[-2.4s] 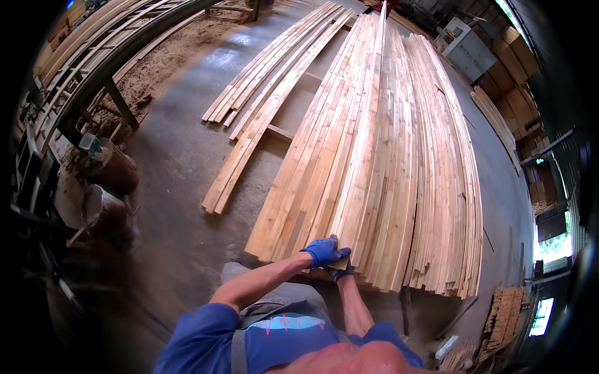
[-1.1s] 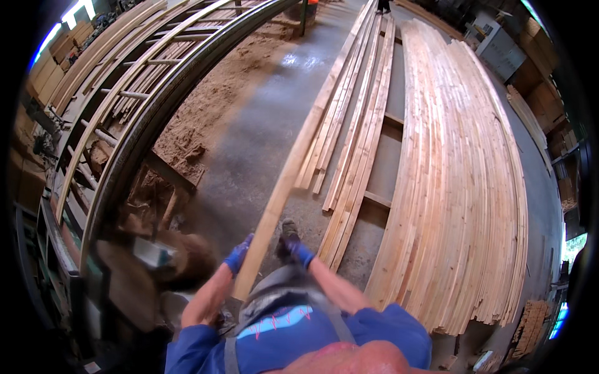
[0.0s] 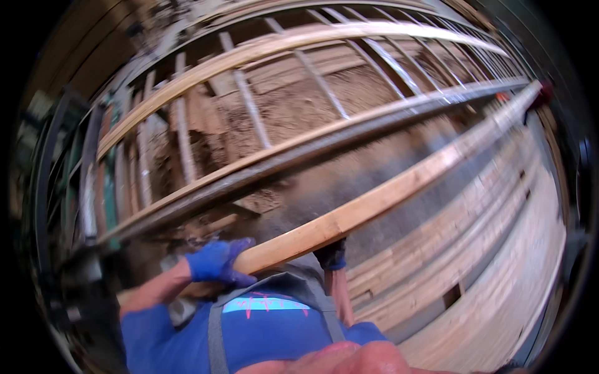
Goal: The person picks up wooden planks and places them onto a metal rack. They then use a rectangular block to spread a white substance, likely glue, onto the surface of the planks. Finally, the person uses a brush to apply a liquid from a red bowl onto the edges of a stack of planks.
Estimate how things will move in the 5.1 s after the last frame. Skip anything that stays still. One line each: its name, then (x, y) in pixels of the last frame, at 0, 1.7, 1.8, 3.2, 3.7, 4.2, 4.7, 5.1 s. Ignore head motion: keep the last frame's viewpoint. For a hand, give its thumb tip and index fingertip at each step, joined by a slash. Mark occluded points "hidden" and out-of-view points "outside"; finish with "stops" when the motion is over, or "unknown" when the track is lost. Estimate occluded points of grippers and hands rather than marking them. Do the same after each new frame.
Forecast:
bundle of long wooden planks: (398, 190) (232, 105) (232, 105) (274, 87) (277, 97) (278, 91) (256, 82) (145, 181)
left hand: (250, 275)/(252, 240) (153, 160)/(158, 161) (153, 160)/(158, 161) (160, 164)/(158, 170) (166, 167)/(168, 171) (158, 144)/(157, 144) (170, 152)/(169, 149) (173, 163)/(158, 158)
right hand: (347, 227)/(330, 218) (182, 144)/(187, 158) (182, 144)/(186, 159) (215, 104)/(219, 98) (218, 121)/(223, 115) (223, 115)/(227, 109) (222, 107)/(224, 101) (202, 137)/(207, 134)

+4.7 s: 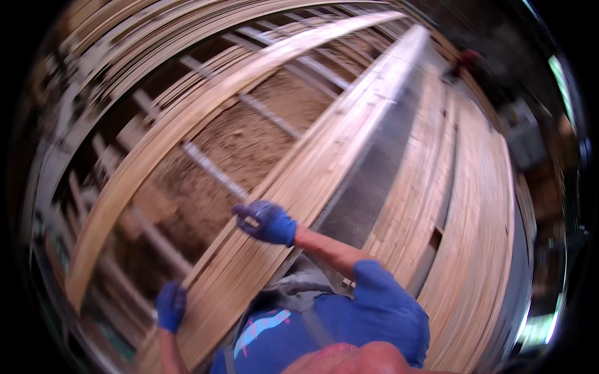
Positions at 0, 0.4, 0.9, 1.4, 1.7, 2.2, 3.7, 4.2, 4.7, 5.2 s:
bundle of long wooden planks: (299, 187) (197, 335) (204, 336) outside outside outside outside hidden hidden hidden
bundle of long wooden planks: hidden hidden hidden hidden hidden hidden (425, 339) (425, 339) (425, 339) outside
left hand: (190, 285)/(183, 280) (214, 300)/(186, 302) (254, 322)/(221, 325) outside outside outside outside outside outside outside
right hand: (249, 220)/(244, 209) (215, 250)/(213, 241) (210, 224)/(201, 221) outside outside outside outside outside stops

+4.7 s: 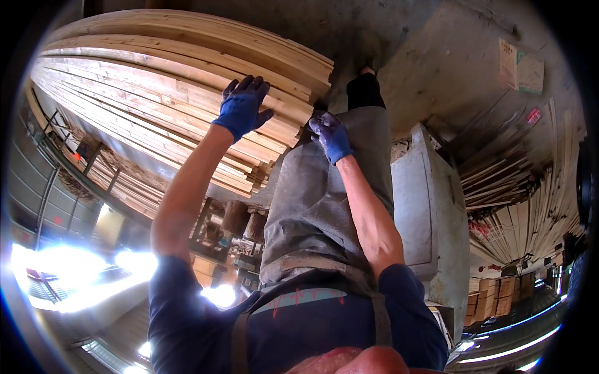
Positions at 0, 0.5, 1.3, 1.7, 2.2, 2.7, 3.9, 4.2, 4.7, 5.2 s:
bundle of long wooden planks: (178, 73) (183, 60) (195, 63) (193, 61) (192, 63) (198, 64) (151, 63) (117, 75) (70, 105) (88, 188)
left hand: (269, 110)/(267, 85) (268, 110)/(263, 89) (265, 106)/(264, 79) (264, 105)/(264, 79) (266, 104)/(265, 77) (266, 104)/(264, 78) (209, 115)/(226, 94) (183, 97)/(197, 75) (136, 115)/(144, 86) (169, 206)/(170, 194)
right hand: (312, 123)/(314, 118) (312, 122)/(311, 114) (316, 119)/(310, 110) (317, 114)/(312, 109) (315, 104)/(310, 105) (325, 105)/(322, 103) (278, 97)/(280, 95) (209, 86)/(222, 79) (119, 98)/(138, 90) (162, 208)/(168, 185)

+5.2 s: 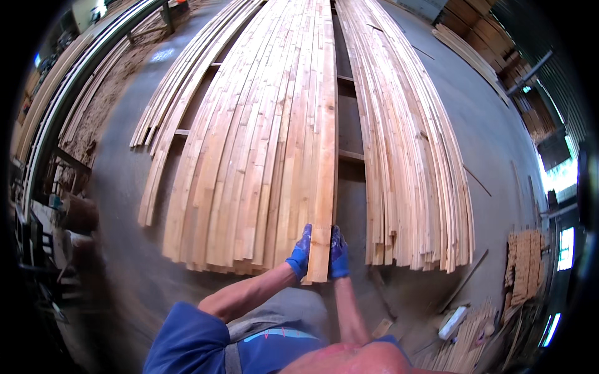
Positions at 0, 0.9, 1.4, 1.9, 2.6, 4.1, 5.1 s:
bundle of long wooden planks: (326, 131) (180, 130) (118, 121) (86, 122) (80, 105) (49, 133) (62, 113)
left hand: (312, 227)/(331, 232) (174, 231)/(191, 240) (109, 213)/(121, 219) (71, 192)/(77, 197) (46, 198)/(50, 206) (33, 164)/(34, 170) (39, 153)/(40, 156)
right hand: (339, 233)/(333, 229) (185, 238)/(182, 236) (115, 215)/(118, 220) (74, 189)/(77, 197) (84, 101)/(81, 109) (44, 140)/(46, 143) (49, 127)/(50, 129)

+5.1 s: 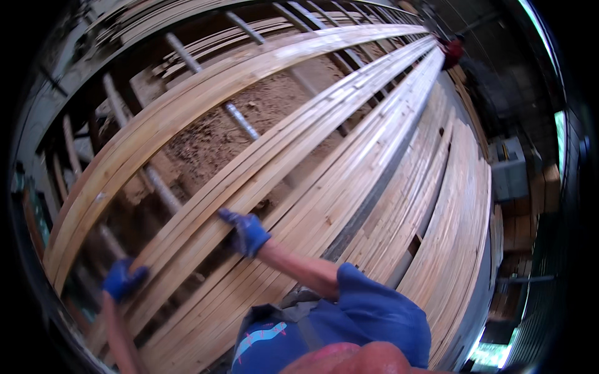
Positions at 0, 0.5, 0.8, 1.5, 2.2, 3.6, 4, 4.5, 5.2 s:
bundle of long wooden planks: (267, 164) (204, 189) (223, 199) (227, 161) (196, 190) stops
teal and white box-shaped glue spreader: (238, 357) (238, 357) (238, 357) (238, 357) (228, 352) (92, 363) (133, 349) (107, 365) outside
left hand: (144, 265)/(138, 262) (168, 236)/(149, 242) (190, 245)/(169, 246) (257, 270)/(217, 263) (341, 343)/(342, 337) (151, 362)/(143, 353) (145, 353)/(138, 345) (142, 355)/(135, 348) (146, 363)/(139, 357)
right hand: (227, 211)/(222, 212) (246, 201)/(241, 206) (237, 182)/(232, 169) (224, 177)/(220, 166) (236, 345)/(231, 340) (96, 343)/(98, 340) (143, 321)/(132, 316) (112, 341)/(117, 341) (130, 369)/(133, 365)

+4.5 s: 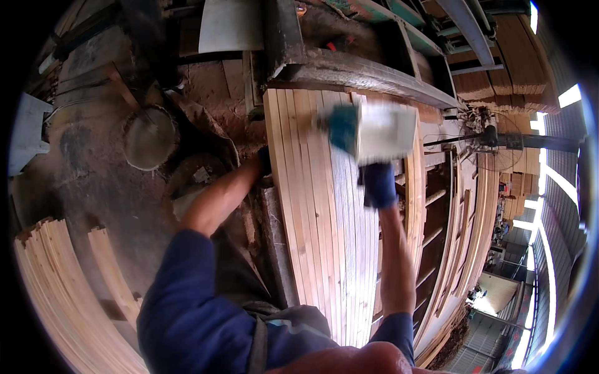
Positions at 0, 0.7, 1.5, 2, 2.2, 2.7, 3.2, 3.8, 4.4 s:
teal and white box-shaped glue spreader: (372, 133) (340, 109) (328, 198) (310, 114) (330, 268) (352, 348) (330, 108) (380, 335) (360, 348)
left hand: (291, 137)/(301, 136) (284, 135)/(291, 130) (244, 117)/(284, 122) (244, 116)/(284, 128) (231, 117)/(279, 130) (236, 129)/(275, 139) (228, 141)/(260, 147) (252, 267)/(257, 261) (282, 270)/(276, 260)
right hand: (361, 159)/(357, 166) (333, 143)/(333, 155) (332, 204)/(331, 201) (308, 146)/(305, 149) (325, 272)/(325, 269) (343, 353)/(343, 350) (333, 129)/(333, 130) (370, 335)/(373, 328) (355, 344)/(356, 339)

